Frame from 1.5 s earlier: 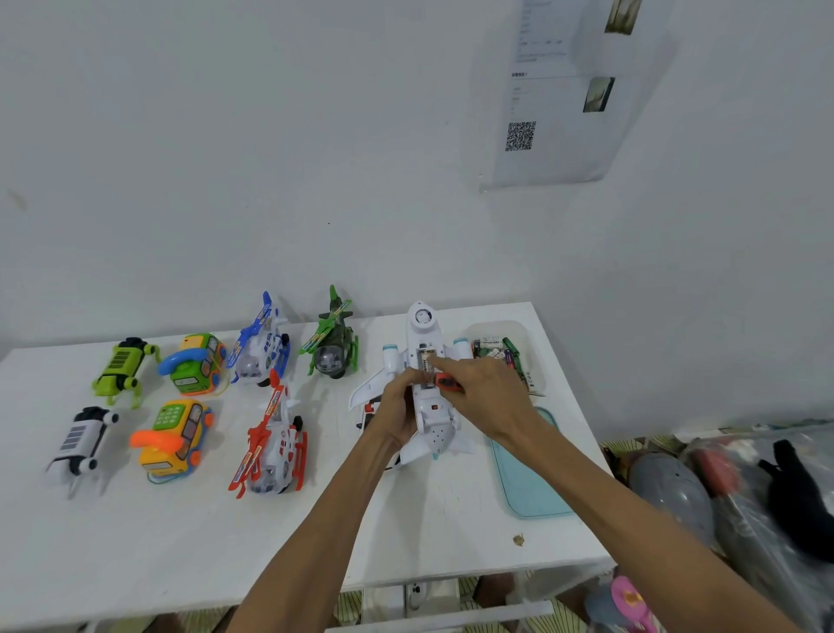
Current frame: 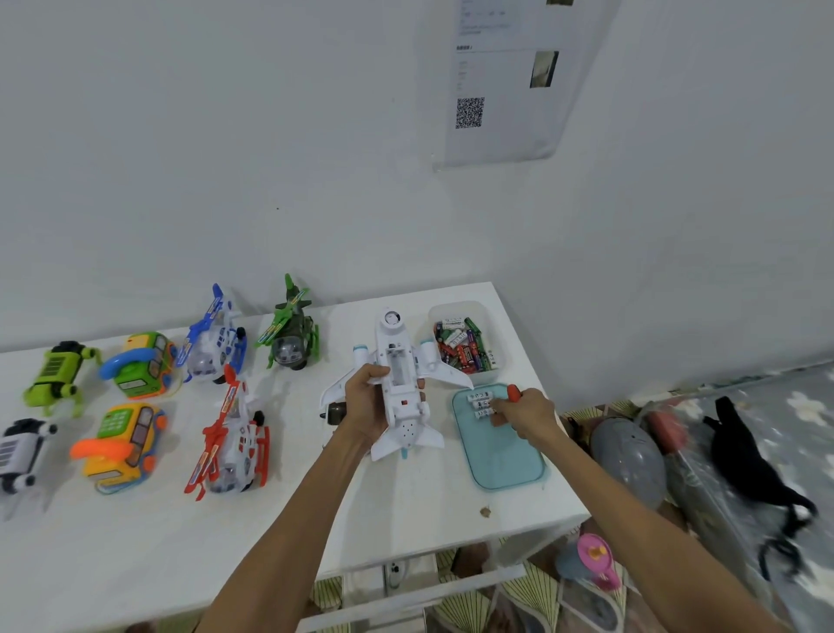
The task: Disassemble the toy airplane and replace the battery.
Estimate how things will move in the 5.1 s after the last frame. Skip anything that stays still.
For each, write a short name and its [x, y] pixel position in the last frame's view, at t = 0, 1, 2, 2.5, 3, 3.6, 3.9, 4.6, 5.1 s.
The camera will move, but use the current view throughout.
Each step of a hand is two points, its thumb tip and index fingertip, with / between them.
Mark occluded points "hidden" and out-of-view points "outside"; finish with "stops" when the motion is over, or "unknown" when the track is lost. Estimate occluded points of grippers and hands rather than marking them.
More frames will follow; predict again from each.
white toy airplane: [400, 382] [353, 353] [361, 358] [378, 363] [386, 358] [385, 329] [388, 339] [365, 349] [367, 352]
red-handled screwdriver: [513, 394] [455, 397] [447, 420] stops
silver AA battery: hidden hidden hidden hidden [447, 327] [410, 321] [385, 317] [362, 335] [364, 341]
left hand: [391, 373]/[411, 370] [351, 342]/[370, 333] [362, 346]/[380, 341] [366, 353]/[393, 352] [375, 345]/[391, 349] [383, 320]/[394, 318] [379, 332]/[395, 324] [362, 338]/[375, 337] [359, 345]/[377, 344]
right hand: [495, 403]/[503, 414] [432, 374]/[444, 364] [485, 340]/[477, 341] [442, 340]/[457, 328] [452, 329]/[456, 327] [393, 313]/[394, 304] [391, 315]/[387, 308] [459, 340]/[462, 335] [461, 345]/[456, 332]

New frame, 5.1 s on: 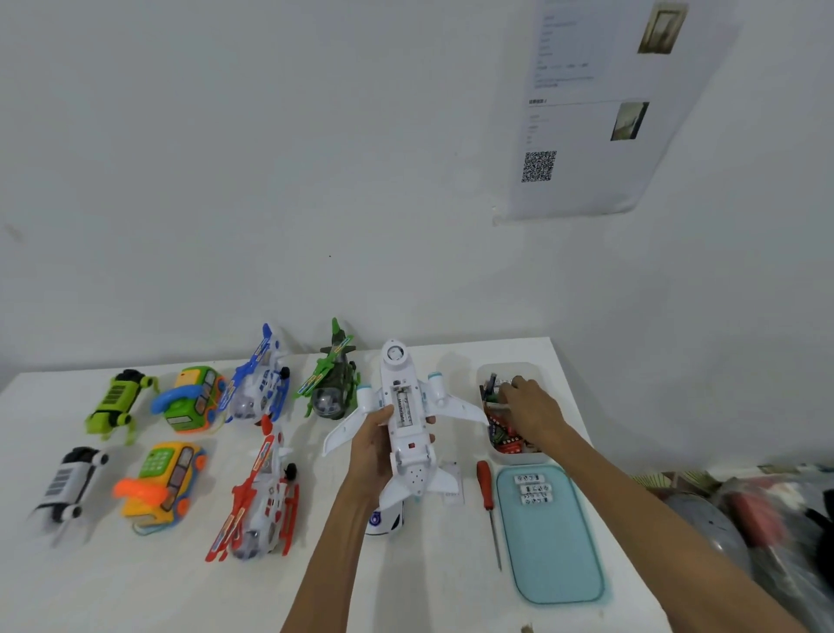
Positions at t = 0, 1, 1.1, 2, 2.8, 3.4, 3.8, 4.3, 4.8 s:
white toy airplane: [407, 420] [417, 419] [416, 420] [426, 433] [430, 432] [420, 436] [413, 433] [412, 433] [422, 440]
silver AA battery: [404, 407] hidden hidden hidden hidden hidden hidden hidden [419, 425]
silver AA battery: [496, 406] [414, 403] [413, 404] [421, 418] [427, 415] [419, 416] [411, 414] [417, 416] [427, 424]
left hand: [398, 413]/[418, 409] [411, 408]/[427, 399] [409, 408]/[425, 399] [417, 419]/[433, 414] [423, 416]/[441, 411] [417, 436]/[434, 435] [417, 432]/[429, 429] [413, 439]/[431, 414] [417, 447]/[433, 423]
right hand: [510, 411]/[506, 395] [425, 401]/[420, 391] [423, 402]/[423, 394] [428, 421]/[423, 400] [431, 393]/[438, 391] [437, 397]/[428, 379] [420, 415]/[419, 403] [422, 425]/[426, 423] [436, 443]/[446, 432]

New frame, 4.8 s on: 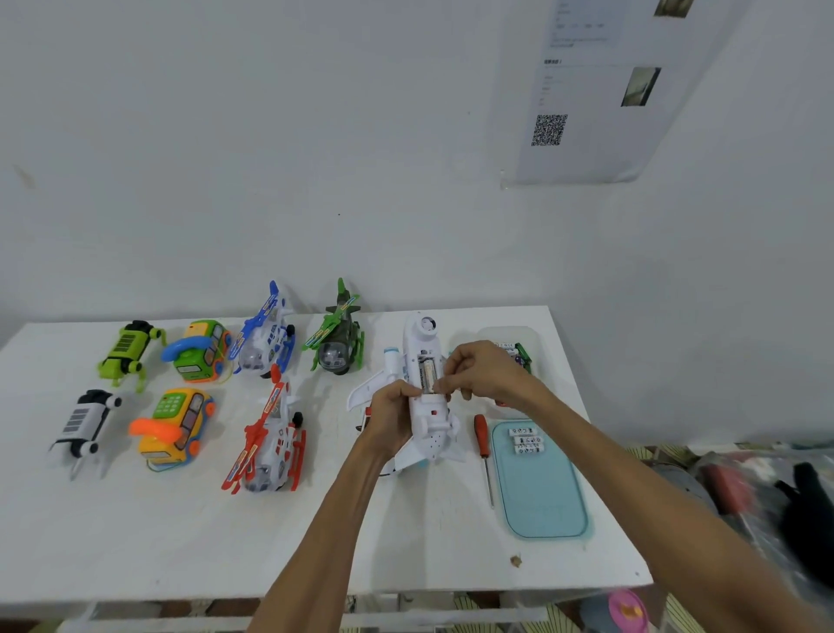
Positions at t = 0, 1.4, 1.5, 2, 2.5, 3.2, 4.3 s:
white toy airplane: [426, 389] [425, 377] [428, 376] [433, 375] [427, 381] [391, 377] [391, 372]
white battery cover: [453, 430] [453, 430] [453, 430] [453, 430] [453, 430] [453, 430] [417, 326]
silver AA battery: [424, 375] [420, 363] [423, 362] [423, 364] [422, 365] [385, 362] [386, 359]
silver AA battery: [431, 373] [427, 364] [431, 361] [432, 363] [434, 365] [395, 361] [396, 357]
silver AA battery: hidden [483, 326] [469, 324] [434, 345] [429, 365] [390, 361] [391, 357]
left hand: [422, 393]/[436, 375] [418, 376]/[435, 365] [415, 378]/[434, 363] [420, 385]/[438, 368] [420, 377]/[438, 367] [397, 355]/[416, 363] [381, 348]/[411, 357]
right hand: [439, 390]/[449, 381] [486, 325]/[482, 321] [472, 323]/[470, 319] [434, 342]/[434, 332] [446, 347]/[432, 356] [468, 410]/[462, 394] [430, 317]/[431, 313]

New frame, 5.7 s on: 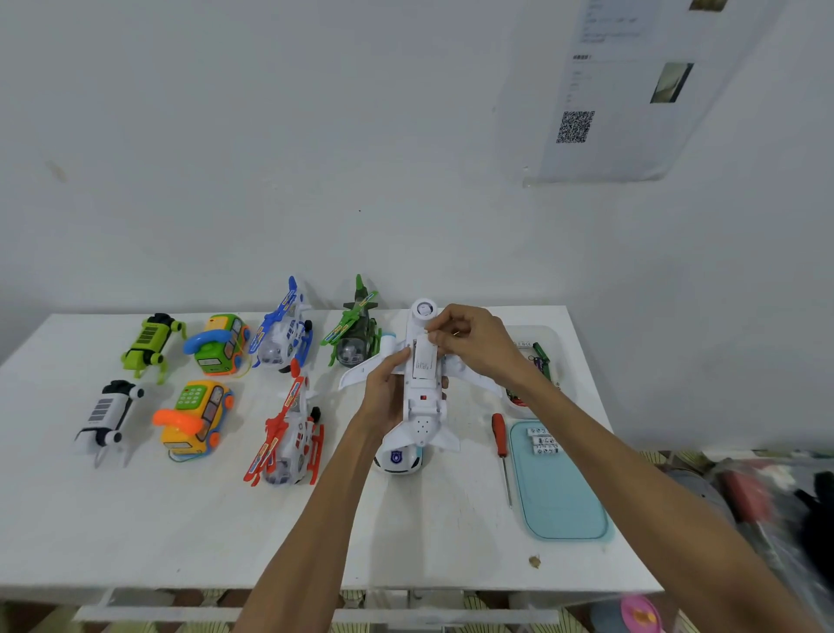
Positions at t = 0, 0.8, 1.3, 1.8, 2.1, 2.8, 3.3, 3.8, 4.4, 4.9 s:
white toy airplane: [422, 373] [431, 369] [421, 382] [382, 378] [389, 381] [398, 375] [400, 366] [400, 365] [394, 361] [405, 359]
red-handled screwdriver: [503, 453] [503, 453] [503, 453] [507, 479] [505, 436] [499, 321] [432, 313] [430, 316] [434, 317] [440, 306]
white battery cover: [424, 359] [431, 352] [421, 367] [378, 360] [387, 363] [397, 356] [399, 349] [399, 347] [396, 343] [407, 342]
left hand: [415, 351]/[441, 360] [437, 362]/[446, 367] [430, 371]/[440, 382] [386, 352]/[402, 364] [396, 358]/[409, 372] [406, 354]/[420, 361] [409, 346]/[422, 357] [408, 346]/[419, 356] [400, 342]/[407, 352] [414, 340]/[423, 353]
right hand: [433, 337]/[434, 333] [432, 335]/[450, 324] [475, 332]/[469, 347] [497, 427]/[489, 419] [497, 425]/[492, 417] [500, 318]/[496, 308] [446, 309]/[444, 294] [441, 313]/[439, 299] [443, 305]/[471, 312] [429, 279]/[457, 268]

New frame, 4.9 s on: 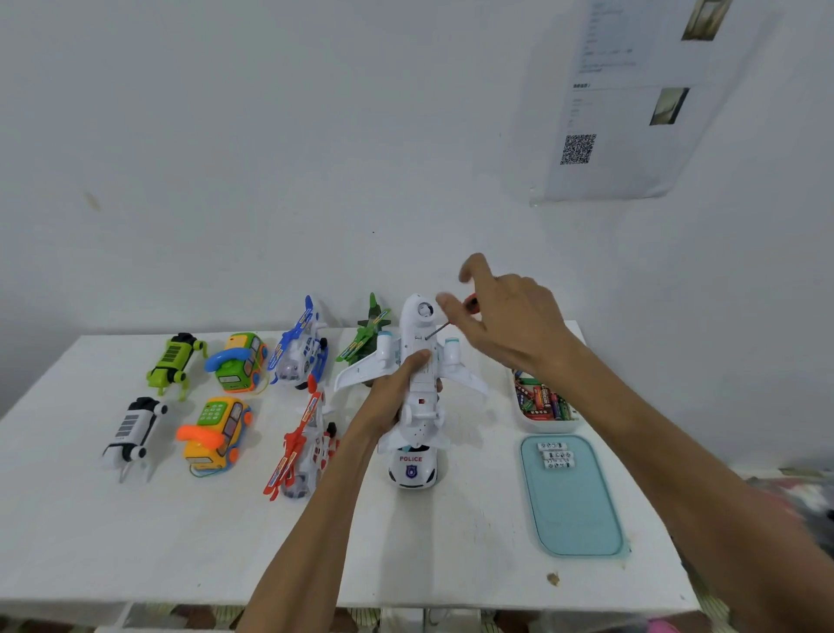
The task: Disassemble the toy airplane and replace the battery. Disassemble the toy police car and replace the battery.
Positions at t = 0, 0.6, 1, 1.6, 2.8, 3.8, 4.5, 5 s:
white toy airplane: [420, 373] [417, 376] [421, 361] [446, 326] [456, 351] stops
red-handled screwdriver: [453, 320] [462, 328] [500, 290] [494, 290] [475, 377] [493, 427] [486, 394] [484, 397]
toy police car: [412, 461] [412, 461] [412, 461] [412, 461] [412, 461] [414, 430] [426, 424] [420, 385]
left hand: [428, 355]/[436, 368] [426, 357]/[433, 366] [427, 343]/[434, 352] [416, 337]/[397, 335] [436, 359]/[437, 356] [434, 443]/[393, 412] [416, 399]/[452, 407] [371, 359]/[419, 365]
right hand: [442, 295]/[469, 284] [450, 313]/[493, 336] [484, 297]/[487, 324] [472, 281]/[489, 311] [452, 383]/[469, 368] [491, 440]/[496, 443] [452, 390]/[459, 386] [450, 391]/[465, 412]

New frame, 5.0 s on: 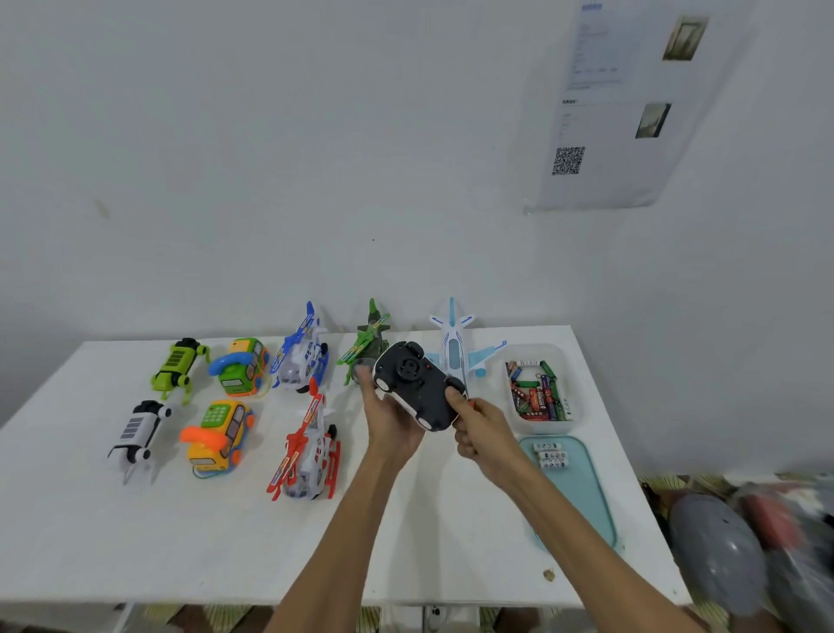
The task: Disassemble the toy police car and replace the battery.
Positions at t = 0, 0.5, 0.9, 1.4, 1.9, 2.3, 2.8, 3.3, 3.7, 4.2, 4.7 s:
red-handled screwdriver: [480, 394] [479, 397] [484, 419] [499, 483] [472, 433] [478, 416] [452, 470] [465, 479] [473, 470] [478, 446] [477, 450]
toy police car: [418, 385] [425, 367] [432, 399] [455, 476] [452, 475] [447, 466] stops
left hand: [371, 360]/[417, 367] [413, 349]/[431, 351] [419, 383]/[428, 384] [440, 462]/[454, 465] [439, 463]/[459, 469] [432, 456]/[453, 455] stops
right hand: [447, 391]/[462, 412] [481, 401]/[479, 393] [474, 418]/[473, 409] [479, 471]/[487, 476] [453, 424]/[472, 442] [460, 401]/[474, 421] [455, 477]/[442, 458] [451, 482]/[446, 456] [455, 473]/[452, 476] [463, 436]/[481, 442] [462, 444]/[476, 447]

